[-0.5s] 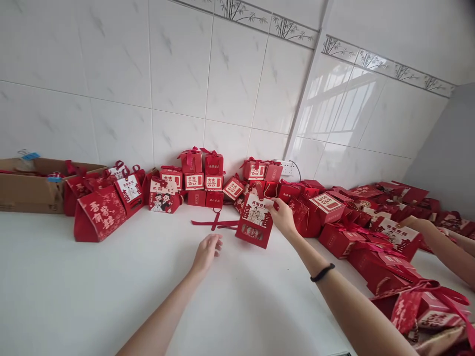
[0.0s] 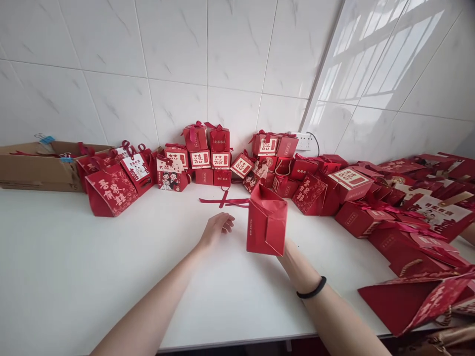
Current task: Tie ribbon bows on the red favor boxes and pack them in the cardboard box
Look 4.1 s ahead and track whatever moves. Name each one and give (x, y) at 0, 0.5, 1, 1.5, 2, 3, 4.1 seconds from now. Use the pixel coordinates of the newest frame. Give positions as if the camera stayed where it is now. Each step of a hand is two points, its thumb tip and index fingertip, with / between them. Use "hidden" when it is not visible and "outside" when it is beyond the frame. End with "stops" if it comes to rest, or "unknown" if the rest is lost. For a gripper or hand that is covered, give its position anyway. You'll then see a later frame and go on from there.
red window favor box with white top: (260, 203) (257, 210) (282, 193) (273, 187) stops
large red floral favor box: (416, 302) (416, 302) (416, 302) (416, 302) (369, 265) (240, 240) (251, 252)
left hand: (229, 214)/(233, 222) (232, 217)/(235, 219) (230, 223)/(232, 223) (233, 223)/(233, 224) (235, 224)/(235, 225) (223, 203)/(224, 206) (237, 218)/(233, 218)

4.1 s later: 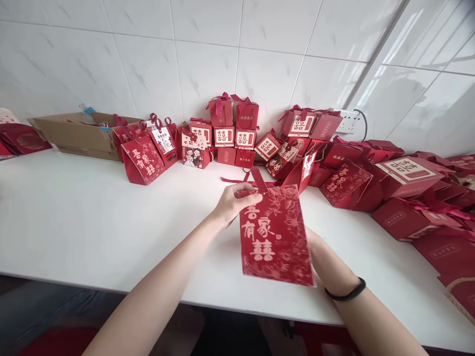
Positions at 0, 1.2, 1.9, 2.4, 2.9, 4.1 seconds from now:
large red floral favor box: (275, 233) (262, 220) (271, 216) (278, 213) (265, 222) (266, 225)
left hand: (264, 197)/(258, 197) (266, 196)/(266, 195) (278, 218)/(264, 177) (259, 196)/(266, 183) (268, 197)/(262, 199) (254, 179)/(255, 181)

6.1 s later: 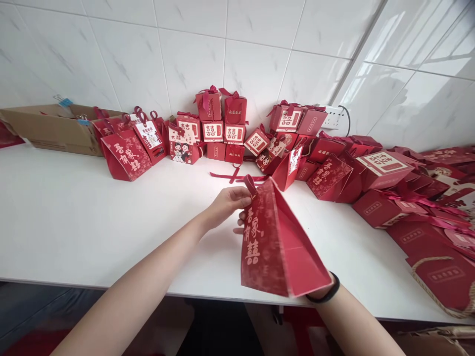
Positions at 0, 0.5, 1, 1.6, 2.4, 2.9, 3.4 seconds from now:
large red floral favor box: (276, 240) (252, 207) (254, 198) (249, 196) (252, 214) (249, 227) (250, 224)
left hand: (257, 198)/(255, 199) (222, 167)/(228, 173) (234, 172)/(243, 182) (245, 185)/(245, 191) (252, 192)/(250, 192) (251, 190)/(249, 195) (249, 185)/(244, 191)
right hand: (264, 206)/(247, 211) (262, 186)/(255, 192) (270, 184)/(263, 188) (266, 188)/(263, 182) (264, 188)/(262, 190) (261, 191)/(260, 193) (264, 185)/(254, 192)

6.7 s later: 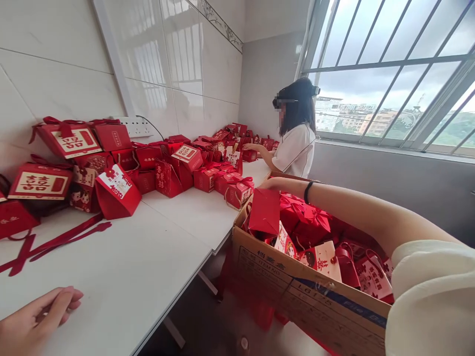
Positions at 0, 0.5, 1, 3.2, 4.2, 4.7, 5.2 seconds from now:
small red floral favor box: (167, 179) (167, 179) (167, 179) hidden (146, 194) stops
red favor box with ribbon bow and cream label: (225, 182) (225, 182) (225, 182) (225, 182) (225, 182) (223, 174) (220, 165)

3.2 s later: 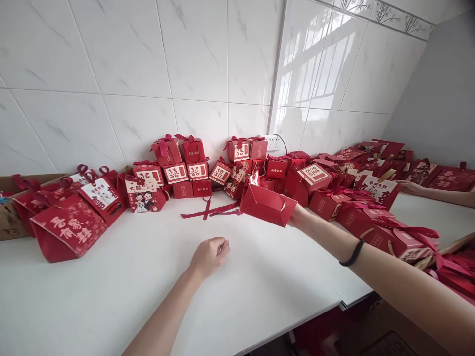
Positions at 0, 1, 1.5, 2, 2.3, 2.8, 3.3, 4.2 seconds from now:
red favor box with ribbon bow and cream label: (356, 219) (356, 219) (359, 205) (362, 189) (268, 205) (214, 230) (228, 233) (227, 224)
left hand: (227, 244)/(222, 257) (227, 242)/(222, 256) (227, 242)/(223, 255) (227, 242)/(221, 255) (224, 233)/(225, 239) (196, 220)/(200, 221) (216, 226)/(209, 237) (217, 228)/(209, 235)

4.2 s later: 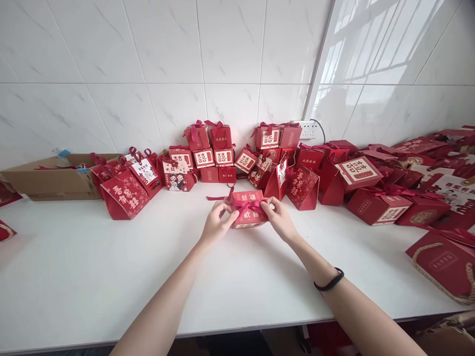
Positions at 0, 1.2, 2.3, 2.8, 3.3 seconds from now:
left hand: (238, 211)/(230, 217) (242, 218)/(238, 230) unknown

